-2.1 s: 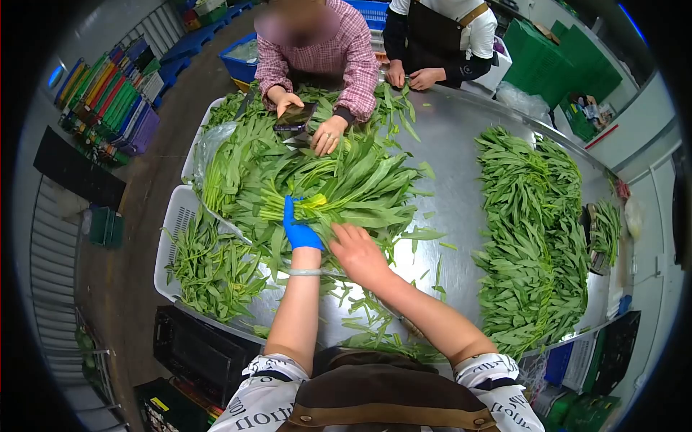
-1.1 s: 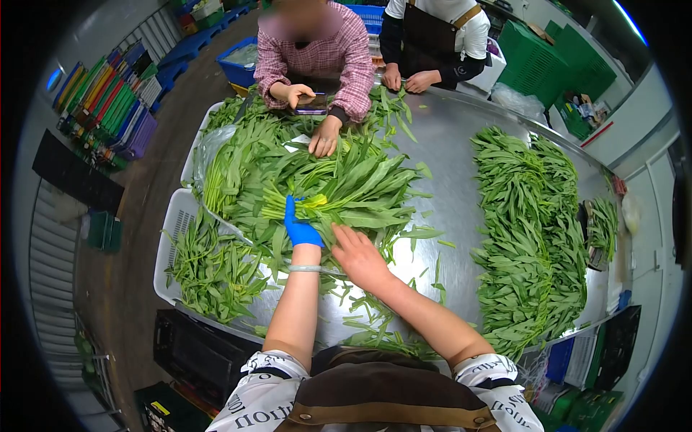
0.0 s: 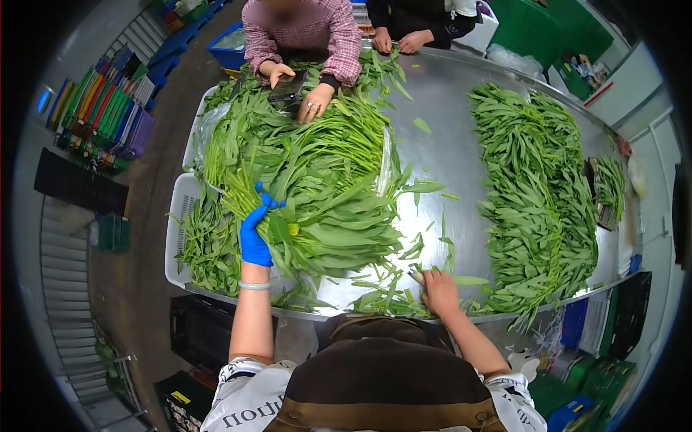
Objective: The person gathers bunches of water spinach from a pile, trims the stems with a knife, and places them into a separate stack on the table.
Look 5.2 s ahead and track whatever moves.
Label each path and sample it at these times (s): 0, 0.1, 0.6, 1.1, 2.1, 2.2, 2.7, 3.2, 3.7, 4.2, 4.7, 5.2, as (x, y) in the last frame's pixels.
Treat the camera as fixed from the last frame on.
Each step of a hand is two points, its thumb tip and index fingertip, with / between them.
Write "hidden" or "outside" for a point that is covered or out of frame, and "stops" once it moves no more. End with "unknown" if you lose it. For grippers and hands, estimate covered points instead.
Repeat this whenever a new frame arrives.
bunch of water spinach: (314, 227) (306, 236) (316, 282) (351, 292) (386, 287) (389, 287) (388, 295) (403, 267) (406, 275) (403, 269) (394, 265) (398, 271)
knife with wooden handle: (416, 278) (407, 270) (414, 285) (369, 273) hidden hidden hidden hidden hidden hidden hidden hidden
left hand: (264, 210)/(262, 184) (268, 215)/(267, 189) (321, 266)/(335, 245) (364, 292)/(377, 284) (350, 234)/(360, 222) (358, 229)/(370, 217) (355, 247)/(369, 228) (381, 281)/(386, 261) (297, 239)/(303, 235) (325, 242)/(320, 232) (328, 235)/(330, 229) (329, 233)/(327, 223)
right hand: (428, 293)/(428, 278) (425, 290)/(425, 275) (417, 296)/(413, 278) (383, 284)/(384, 271) (411, 324)/(393, 277) (389, 329)/(385, 283) (397, 337)/(401, 294) (426, 302)/(430, 266) (441, 311)/(443, 271) (443, 310)/(437, 268) (440, 308)/(430, 268) (429, 313)/(435, 270)

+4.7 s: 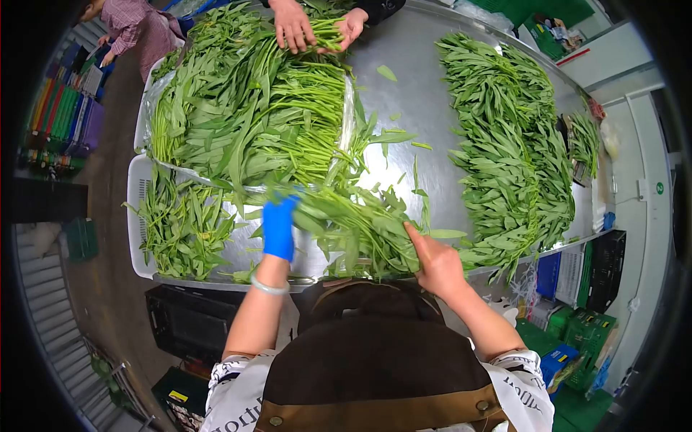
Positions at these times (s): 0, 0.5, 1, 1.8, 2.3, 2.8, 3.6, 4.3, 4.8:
bunch of water spinach: (370, 225) (375, 231) (370, 219) (376, 219) (367, 226) (359, 243) (370, 262) (366, 248) (364, 251)
left hand: (292, 198)/(294, 191) (293, 196)/(290, 185) (352, 239)/(345, 232) (323, 211)/(322, 202) (329, 225)/(328, 219) (315, 232)/(317, 220) (252, 203)/(250, 192) (324, 244)/(332, 231) (324, 238)/(332, 224)
right hand: (425, 268)/(411, 226) (414, 274)/(416, 226) (405, 263)/(405, 217) (419, 260)/(415, 217) (417, 264)/(406, 223) (417, 266)/(397, 233) (432, 275)/(414, 256) (419, 270)/(409, 236) (412, 278)/(405, 235)

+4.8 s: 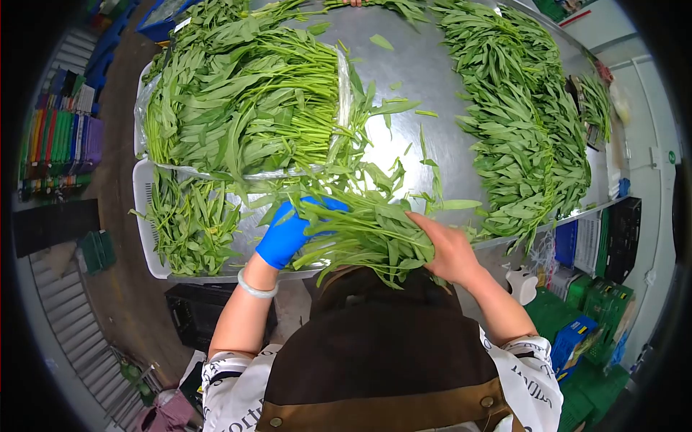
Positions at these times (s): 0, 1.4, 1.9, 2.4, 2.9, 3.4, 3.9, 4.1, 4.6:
bunch of water spinach: (370, 232) (405, 216) (396, 211) (377, 210) (356, 203) (368, 208) (353, 207) (364, 213) (346, 213)
left hand: (326, 222)/(333, 207) (293, 174)/(286, 161) (316, 181)/(318, 176) (343, 214)/(350, 182) (355, 183)/(357, 148) (376, 187)/(386, 155) (364, 198)/(376, 166) (369, 207)/(379, 180) (355, 201)/(361, 176)
right hand: (425, 256)/(413, 212) (435, 260)/(421, 227) (435, 259)/(420, 228) (395, 250)/(392, 206) (365, 266)/(379, 204) (403, 201)/(412, 188) (471, 144)/(464, 151) (415, 176)/(419, 168) (455, 185)/(455, 183)

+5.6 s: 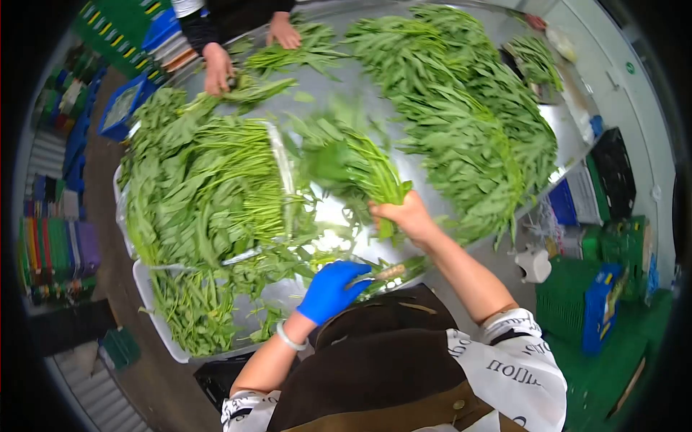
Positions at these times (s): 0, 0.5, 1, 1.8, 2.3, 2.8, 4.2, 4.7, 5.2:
bunch of water spinach: (357, 167) (339, 209) (338, 211) (343, 201) (348, 195) (347, 204) (348, 200) (360, 192) (355, 196)
left hand: (364, 283)/(368, 269) (343, 263)/(347, 257) (348, 260)/(353, 256) (343, 234)/(335, 233) (349, 265)/(343, 257) (345, 260)/(345, 233) (336, 230)/(340, 220) (330, 229)/(334, 216) (329, 232)/(336, 217)
right hand: (373, 209)/(370, 201) (360, 264)/(356, 255) (354, 262)/(352, 254) (350, 246)/(355, 236) (384, 204)/(386, 203) (348, 242)/(350, 233) (357, 248)/(356, 231) (359, 239)/(358, 223) (358, 240)/(361, 226)

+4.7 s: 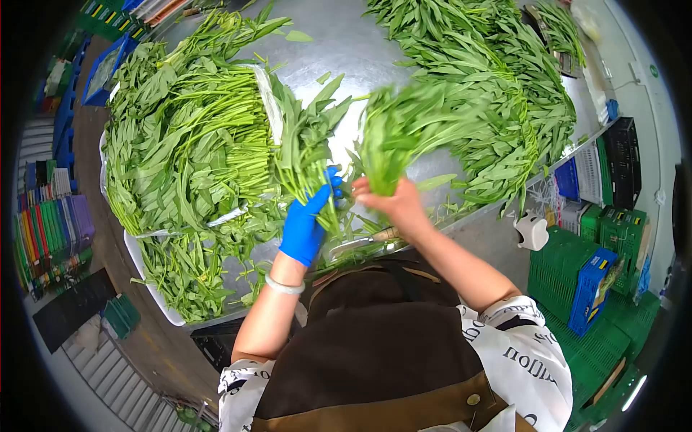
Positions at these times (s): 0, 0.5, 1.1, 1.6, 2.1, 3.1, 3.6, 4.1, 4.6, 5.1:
bunch of water spinach: (362, 146) (355, 150) (345, 156) (339, 156) (353, 149) (342, 160) (336, 161) (343, 159) (345, 157) (346, 154)
left hand: (325, 189)/(330, 172) (324, 193)/(332, 174) (328, 205)/(332, 195) (347, 210)/(336, 185) (293, 182)/(300, 181) (351, 213)/(355, 193) (337, 220)/(342, 193) (353, 213)/(350, 193) (332, 199)/(331, 188) (356, 213)/(351, 197)
right hand: (360, 202)/(359, 182) (358, 203)/(362, 186) (361, 192)/(364, 180) (339, 200)/(345, 173) (364, 219)/(361, 193) (386, 200)/(376, 192) (417, 168)/(417, 158) (365, 198)/(370, 179) (391, 204)/(389, 183) (363, 201)/(361, 202)

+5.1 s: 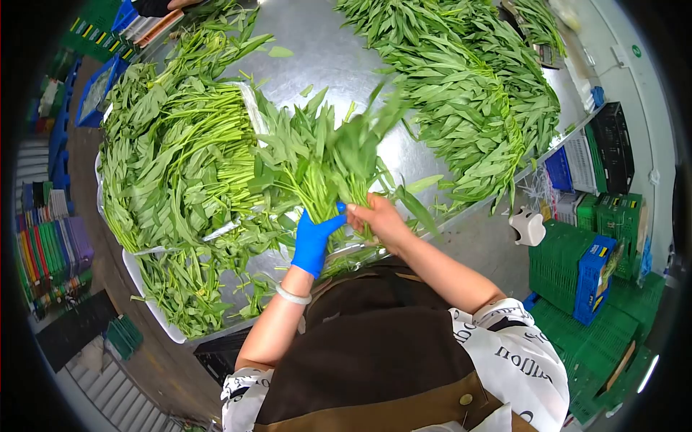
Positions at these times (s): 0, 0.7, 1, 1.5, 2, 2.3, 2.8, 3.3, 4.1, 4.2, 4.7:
left hand: (343, 219)/(338, 204) (346, 220)/(343, 202) (349, 221)/(341, 201) (353, 221)/(343, 198) (338, 211)/(343, 199) (326, 203)/(336, 202) (301, 192)/(306, 184) (346, 210)/(343, 197) (345, 207)/(336, 192) stops
right hand: (349, 206)/(348, 207) (352, 201)/(353, 197) (345, 201)/(346, 195) (342, 200)/(348, 192) (351, 205)/(349, 200) (349, 219)/(347, 213) (393, 203)/(397, 191) (363, 197)/(351, 184) (356, 210)/(355, 205) (351, 211)/(352, 205) (349, 207)/(351, 198)

